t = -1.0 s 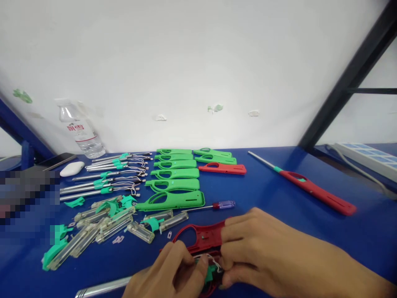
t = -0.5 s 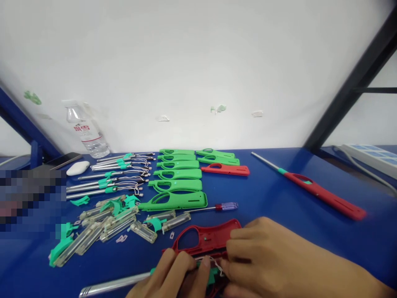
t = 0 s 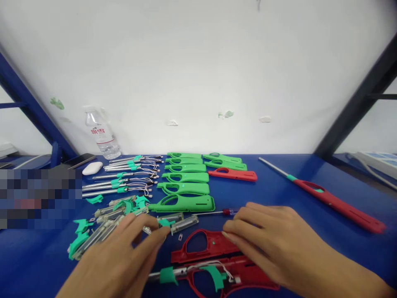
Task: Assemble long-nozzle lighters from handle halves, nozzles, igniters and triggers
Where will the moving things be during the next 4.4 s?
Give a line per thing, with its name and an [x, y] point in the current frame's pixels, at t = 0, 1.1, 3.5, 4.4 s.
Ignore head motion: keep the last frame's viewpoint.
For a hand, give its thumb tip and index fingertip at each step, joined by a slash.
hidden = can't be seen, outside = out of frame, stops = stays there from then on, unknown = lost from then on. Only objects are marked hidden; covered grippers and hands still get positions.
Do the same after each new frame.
clear plastic lighter fuel tank: [184, 223] [182, 225] [201, 220] [186, 247]
left hand: [149, 238]/[169, 232] [133, 224]/[144, 229] [129, 228]/[132, 241] [164, 240]/[171, 249]
right hand: [230, 232]/[226, 240] [201, 231]/[185, 227] [231, 225]/[191, 216] [203, 244]/[182, 235]

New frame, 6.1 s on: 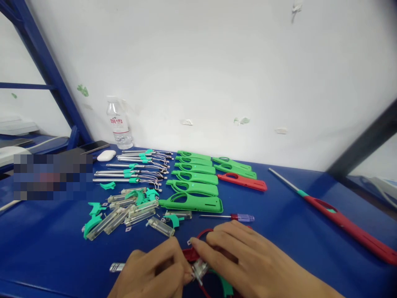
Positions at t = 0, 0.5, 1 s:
clear plastic lighter fuel tank: [200, 268] [201, 270] [208, 242]
right hand: [215, 261]/[192, 245] [211, 257]/[192, 246] [227, 231]/[205, 229]

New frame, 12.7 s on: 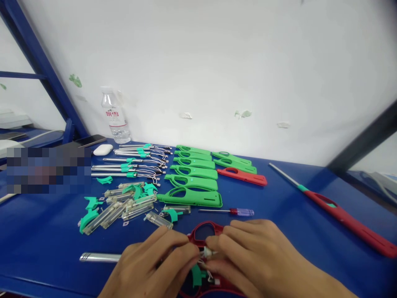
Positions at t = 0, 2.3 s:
clear plastic lighter fuel tank: [209, 252] [229, 259]
right hand: [206, 262]/[213, 259] [216, 273]/[216, 273]

